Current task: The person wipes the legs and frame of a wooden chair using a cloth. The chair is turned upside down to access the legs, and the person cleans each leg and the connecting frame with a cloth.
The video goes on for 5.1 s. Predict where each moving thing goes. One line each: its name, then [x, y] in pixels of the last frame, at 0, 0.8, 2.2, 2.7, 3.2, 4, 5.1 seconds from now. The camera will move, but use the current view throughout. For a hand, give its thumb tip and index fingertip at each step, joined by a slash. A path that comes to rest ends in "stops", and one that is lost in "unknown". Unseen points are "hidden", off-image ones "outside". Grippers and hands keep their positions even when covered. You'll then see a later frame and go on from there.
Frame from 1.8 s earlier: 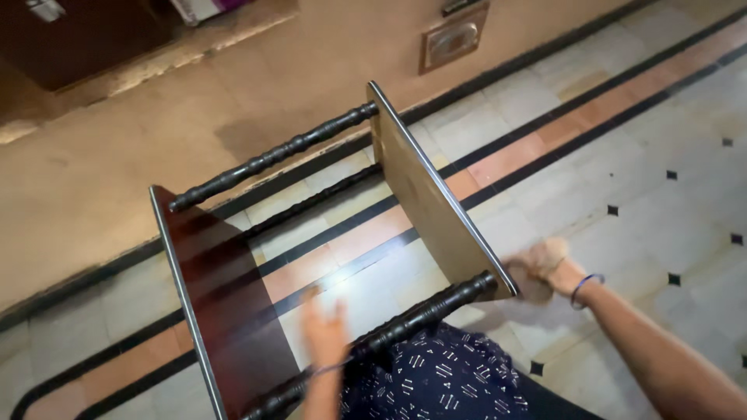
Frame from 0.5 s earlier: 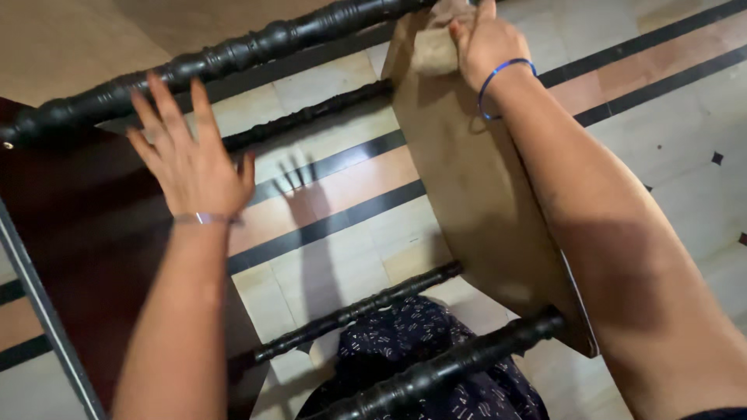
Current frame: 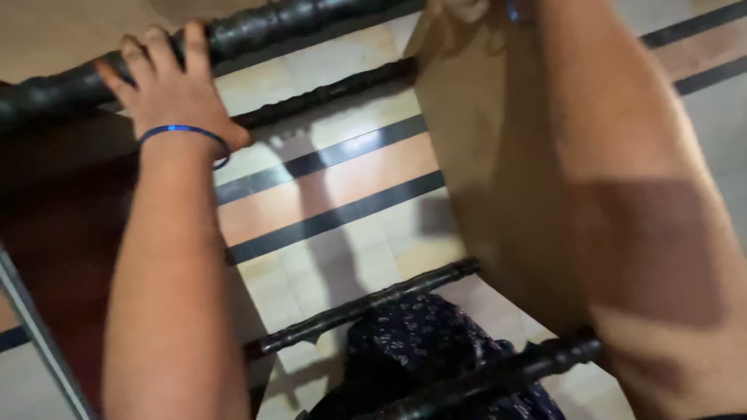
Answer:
two-tier wooden stool with black turned legs: [338, 192] [343, 169] [347, 197] [342, 201] [337, 206] [373, 153] [365, 167]
small beige cloth: [491, 46] [523, 103] [458, 59] [470, 203] [405, 227] [211, 376] [189, 360]
left hand: [240, 133]/[186, 15] [227, 130]/[166, 2] [205, 123]/[118, 59] unknown

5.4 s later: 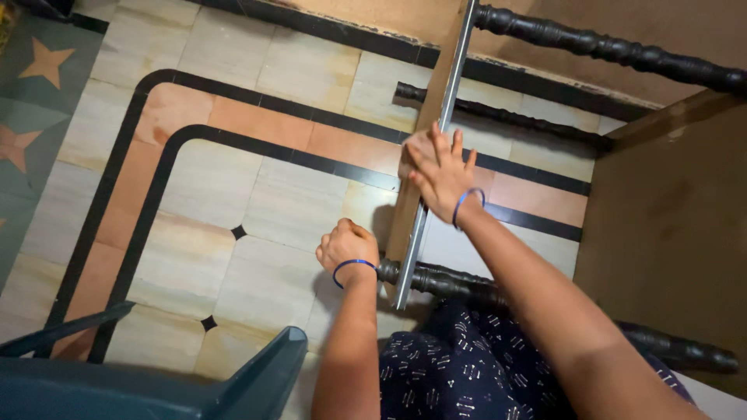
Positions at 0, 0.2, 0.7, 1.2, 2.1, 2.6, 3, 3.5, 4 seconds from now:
small beige cloth: [418, 152] [423, 136] [410, 186] [394, 254] [419, 181] [413, 201] [410, 205] hidden hidden
right hand: [412, 178]/[409, 147] [416, 161]/[417, 131] [442, 194]/[431, 176] [403, 273]/[399, 260] [424, 205]/[415, 193] [421, 232]/[409, 223] [415, 237]/[409, 231] stops

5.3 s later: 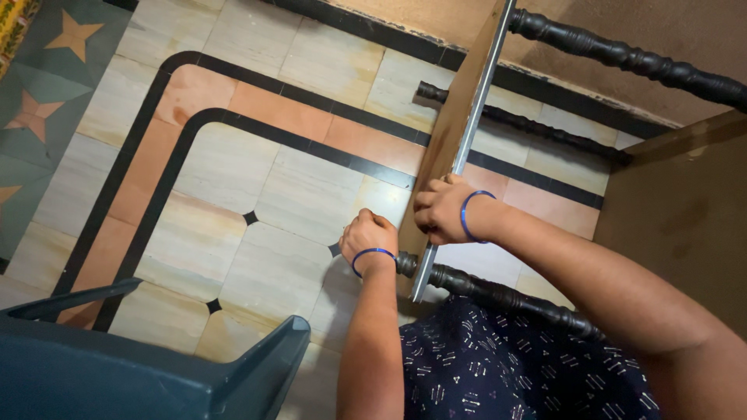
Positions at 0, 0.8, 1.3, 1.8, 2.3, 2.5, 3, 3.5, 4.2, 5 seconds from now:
small beige cloth: hidden hidden hidden hidden hidden [428, 194] [429, 263] [444, 189] [441, 203] [451, 213]
right hand: [435, 238]/[429, 230] [432, 242]/[427, 235] [433, 242]/[426, 235] [426, 235]/[422, 226] [429, 229]/[424, 226] [445, 224]/[431, 222] [444, 292]/[427, 275] [455, 213]/[440, 200] [450, 247]/[426, 231] [465, 248]/[435, 226]

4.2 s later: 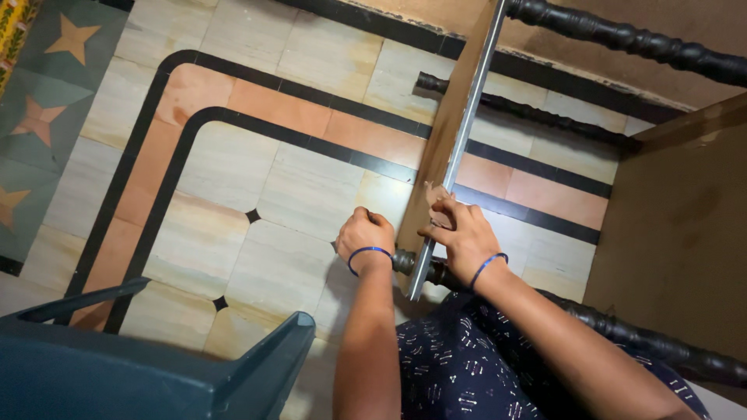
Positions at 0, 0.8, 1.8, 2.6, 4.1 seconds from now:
two-tier wooden stool with black turned legs: [568, 192] [567, 190] [578, 202] [601, 212] [606, 204]
left hand: [371, 215]/[368, 221] [371, 216]/[369, 222] [371, 215]/[367, 220] [393, 221]/[390, 213] [428, 224]/[409, 231]
right hand: [447, 246]/[422, 230] [462, 247]/[431, 225] [443, 262]/[432, 228] [442, 261]/[446, 215] [440, 261]/[444, 215]

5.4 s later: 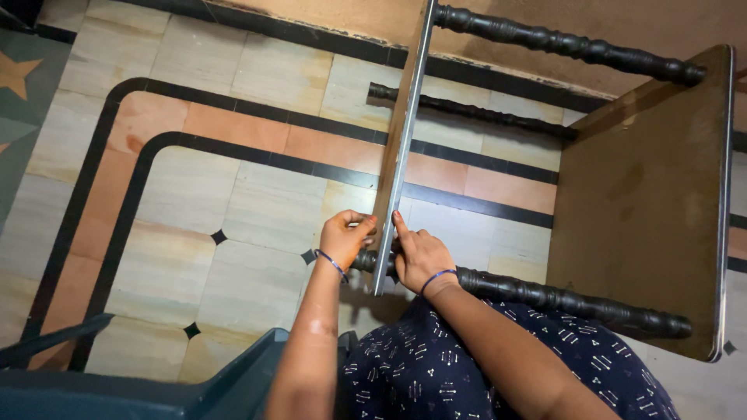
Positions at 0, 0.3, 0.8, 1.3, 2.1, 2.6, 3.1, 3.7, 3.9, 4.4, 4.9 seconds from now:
two-tier wooden stool with black turned legs: [537, 184] [536, 184] [537, 185] [538, 182] [553, 188] [529, 184] [518, 179] [515, 182] [508, 183] [552, 189] [532, 159]
small beige cloth: hidden hidden hidden hidden hidden [408, 173] [406, 115] [411, 103] [418, 63] [417, 99] [425, 20]
left hand: [374, 219]/[373, 220] [385, 223]/[382, 221] [387, 202]/[383, 188] [405, 189]/[392, 145] [399, 172]/[391, 192] [397, 196]/[384, 192] [397, 198]/[384, 193] [398, 198]/[383, 195] [395, 201]/[380, 197] [402, 202]/[380, 163] [398, 197]/[381, 169]
right hand: [402, 256]/[399, 212] [402, 257]/[399, 213] [401, 259]/[398, 215] [399, 259]/[398, 238] [411, 248]/[408, 232] [420, 182]/[420, 164] [401, 127]/[406, 117] [408, 108]/[410, 102] [411, 73]/[413, 68] [419, 105]/[416, 99] [418, 27]/[419, 23]

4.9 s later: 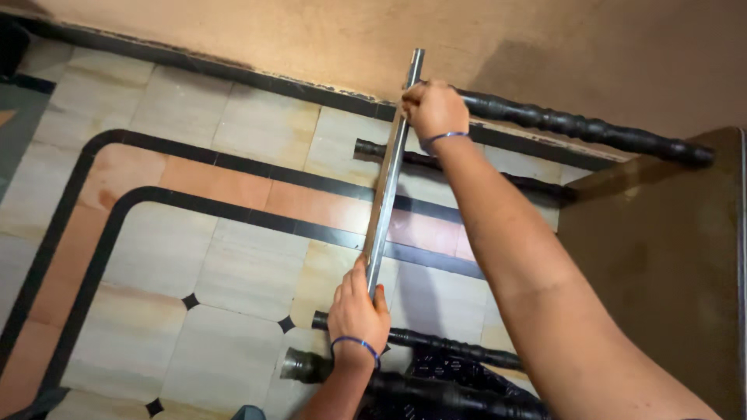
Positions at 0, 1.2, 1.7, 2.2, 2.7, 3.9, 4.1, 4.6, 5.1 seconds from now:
two-tier wooden stool with black turned legs: [525, 257] [504, 235] [519, 249] [527, 268] [532, 269] [524, 267] [546, 263] [597, 284] [584, 337]
small beige cloth: [412, 96] [435, 84] [456, 152] [729, 235] [729, 236] [714, 238] outside outside outside
left hand: [379, 288]/[361, 256] [378, 286]/[364, 261] [382, 285]/[368, 256] [370, 279]/[356, 251] [378, 235]/[354, 221] [391, 128]/[369, 129] [399, 125]/[376, 128] [409, 173]/[383, 183] [384, 236]/[356, 246]
right hand: [405, 103]/[405, 98] [431, 85]/[436, 70] [466, 165]/[456, 148] [714, 246]/[729, 231] [698, 231]/[716, 223] [700, 248]/[716, 249] [730, 251]/[741, 246] outside outside

